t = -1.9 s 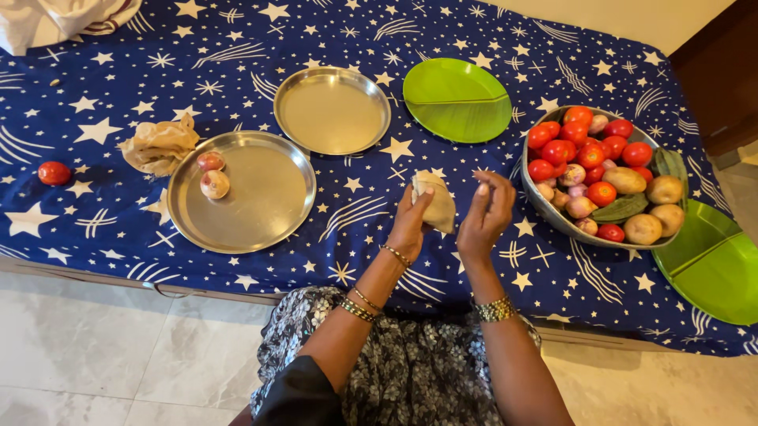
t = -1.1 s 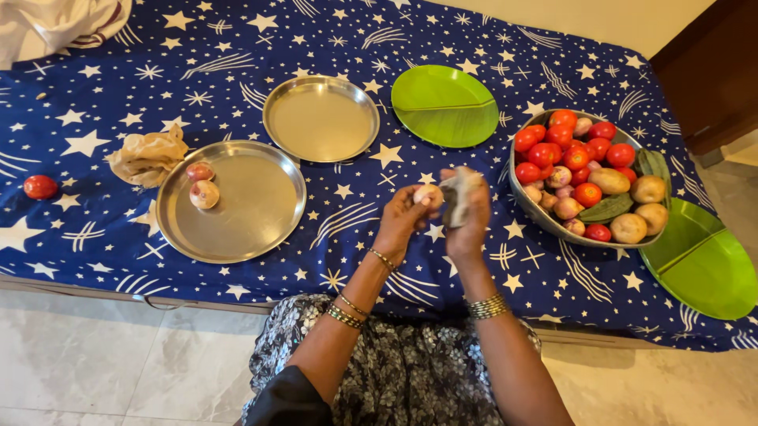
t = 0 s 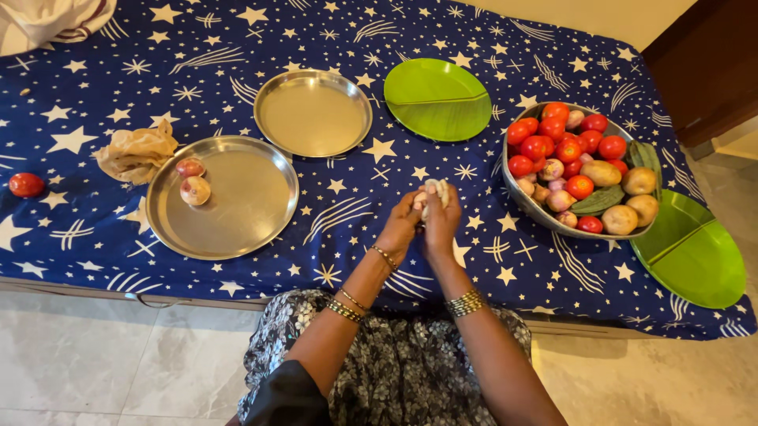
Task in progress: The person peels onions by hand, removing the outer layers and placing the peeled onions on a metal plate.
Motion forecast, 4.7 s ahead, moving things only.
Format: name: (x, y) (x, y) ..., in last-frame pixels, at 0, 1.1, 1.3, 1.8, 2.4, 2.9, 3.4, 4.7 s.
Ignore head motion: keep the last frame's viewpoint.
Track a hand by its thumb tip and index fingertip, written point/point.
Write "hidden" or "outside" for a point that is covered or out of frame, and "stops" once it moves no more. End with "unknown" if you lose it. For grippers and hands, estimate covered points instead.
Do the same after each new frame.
small beige cloth: (437, 191) (439, 188) (442, 185) (425, 187) (452, 196) (431, 192) (438, 192) (427, 196)
small pink onion: (420, 201) (424, 204) (429, 207) (415, 214) (405, 198) (415, 213) (421, 211) hidden
left hand: (422, 202)/(429, 191) (420, 194)/(428, 200) (419, 193)/(431, 204) (404, 189)/(421, 206) (381, 178)/(415, 192) (402, 189)/(419, 208) (402, 185)/(421, 199) (404, 181)/(425, 193)
right hand: (433, 186)/(428, 187) (435, 186)/(434, 183) (444, 183)/(437, 179) (423, 185)/(415, 184) (468, 180)/(455, 174) (433, 184)/(420, 184) (441, 183)/(429, 183) (429, 198)/(432, 190)

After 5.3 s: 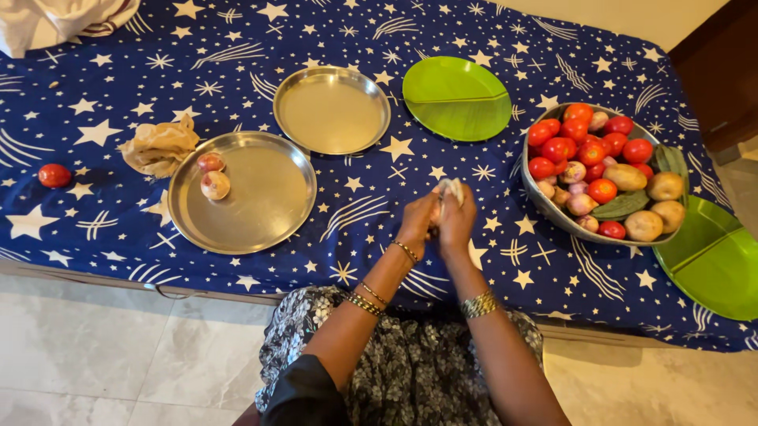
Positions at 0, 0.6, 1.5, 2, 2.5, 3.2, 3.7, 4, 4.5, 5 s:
small beige cloth: (450, 189) (477, 191) (458, 191) (468, 199) (466, 196) (472, 196) (462, 201) (453, 190) stops
small pink onion: (435, 212) (445, 208) (433, 200) (425, 195) (403, 187) (437, 196) (433, 205) (436, 208) (442, 214) (444, 218)
left hand: (435, 190)/(440, 208) (440, 198)/(443, 206) (445, 198)/(446, 207) (447, 191)/(444, 179) (421, 177)/(416, 180) (432, 189)/(434, 191) (415, 188)/(438, 207) (442, 195)/(443, 190) (431, 196)/(445, 209) (437, 200)/(450, 205)
right hand: (451, 189)/(447, 184) (480, 184)/(476, 178) (458, 189)/(456, 185) (495, 179)/(476, 166) (495, 178)/(471, 162) (484, 182)/(466, 177) (474, 185)/(454, 184) (452, 191)/(444, 186) stops

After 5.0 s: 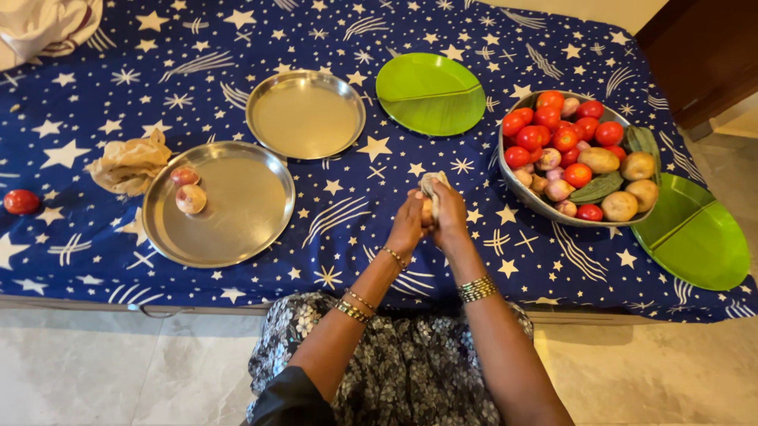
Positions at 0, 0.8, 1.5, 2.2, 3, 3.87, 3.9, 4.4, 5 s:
small beige cloth: (434, 186) (442, 191) (449, 191) (459, 192) (458, 190) (442, 186) (443, 185) (448, 186) (461, 189)
small pink onion: (426, 211) (423, 201) (425, 198) (416, 188) (405, 185) (426, 208) (426, 211) (429, 201) (441, 189)
left hand: (418, 193)/(431, 197) (407, 179)/(433, 194) (405, 176)/(434, 186) (404, 176)/(409, 174) (410, 186)/(396, 175) (428, 207)/(431, 198) (429, 209)/(432, 202) (430, 202)/(433, 191) (432, 192)/(439, 176)
right hand: (437, 180)/(425, 181) (451, 175)/(436, 177) (461, 171)/(446, 171) (465, 177)/(449, 177) (465, 179)/(450, 175) (448, 179)/(441, 178) (449, 178)/(440, 179) (449, 183)/(443, 182) (478, 174)/(462, 170)

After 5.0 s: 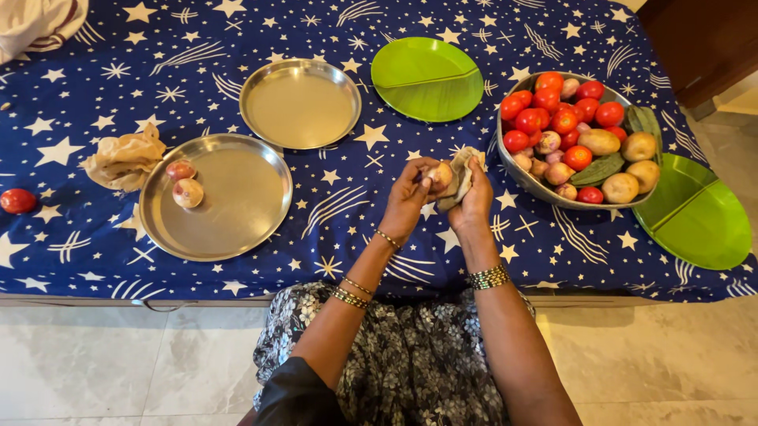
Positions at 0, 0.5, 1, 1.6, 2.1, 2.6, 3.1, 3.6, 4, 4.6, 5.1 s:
small beige cloth: (459, 175) (462, 169) (461, 169) (467, 169) (461, 169) (456, 169) (445, 173) (437, 172) (418, 177) (403, 176) (494, 157)
small pink onion: (439, 176) (450, 182) (448, 184) (434, 179) (447, 197) (444, 194) (438, 196) (428, 195) (412, 191) (392, 186) (284, 173)
left hand: (430, 179)/(436, 163) (442, 189)/(444, 178) (443, 188)/(446, 175) (444, 192)/(428, 165) (453, 210)/(446, 181) (443, 193)/(444, 180) (427, 190)/(436, 187) (426, 191)/(426, 189) (400, 181)/(416, 191) (373, 173)/(399, 188) (262, 180)/(294, 172)
right hand: (476, 159)/(460, 156) (474, 158)/(455, 157) (474, 157)/(457, 156) (482, 158)/(464, 155) (464, 162)/(454, 163) (462, 164)/(448, 164) (453, 166)/(441, 167) (444, 169)/(433, 170) (417, 175)/(415, 172) (401, 178)/(399, 172) (497, 147)/(494, 149)

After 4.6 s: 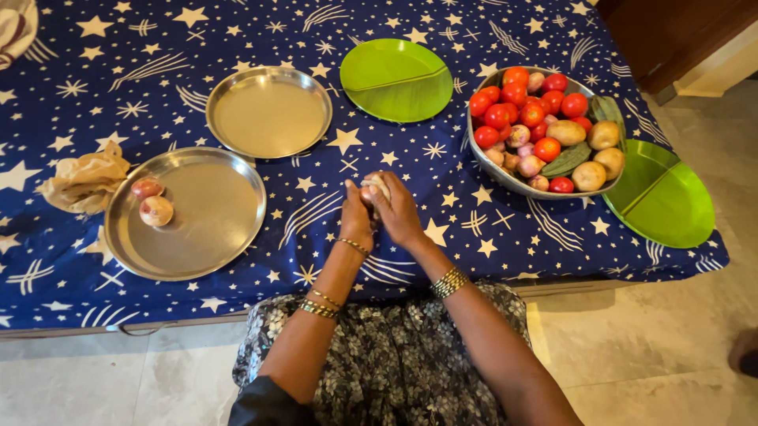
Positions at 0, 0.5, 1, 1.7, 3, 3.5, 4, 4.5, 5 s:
small beige cloth: (375, 185) (467, 158) (521, 146) (489, 152) (495, 149) (506, 145) (452, 178) (441, 175) (380, 189)
small pink onion: (367, 194) (259, 188) (226, 203) (222, 207) (171, 170) stops
pale pink onion: (494, 156) (494, 156) (494, 156) hidden hidden hidden (428, 169) (395, 189) (394, 187)
left hand: (349, 182)/(375, 195) (236, 197)/(268, 187) (212, 217)/(240, 196) (224, 199)/(231, 202) (339, 190)/(345, 191) (347, 187)/(353, 189) (395, 180)/(408, 182) (376, 173)/(399, 175) (381, 181)/(389, 174)
right hand: (373, 186)/(372, 180) (468, 148)/(466, 150) (514, 147)/(531, 143) (483, 154)/(493, 145) (481, 152)/(500, 147) (498, 141)/(515, 138) (446, 156)/(442, 153) (456, 145)/(442, 148) (374, 183)/(377, 173)

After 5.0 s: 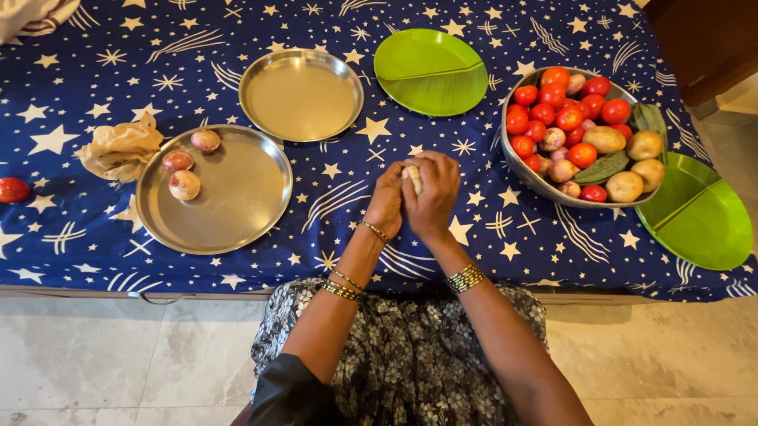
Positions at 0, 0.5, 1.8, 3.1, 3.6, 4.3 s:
small beige cloth: (412, 178) (439, 171) (459, 164) (459, 170) (460, 170) (414, 184)
pale pink onion: (423, 178) (423, 176) (438, 190) (410, 183) (408, 186) (405, 194)
left hand: (410, 170)/(419, 164) (423, 177)/(425, 172) (429, 184)/(436, 175) (381, 154)/(418, 169) (381, 156)/(418, 173) (394, 161)/(418, 179)
right hand: (407, 171)/(411, 161) (430, 163)/(427, 163) (458, 150)/(448, 155) (464, 149)/(452, 155) (467, 148)/(455, 153) (410, 172)/(406, 171)

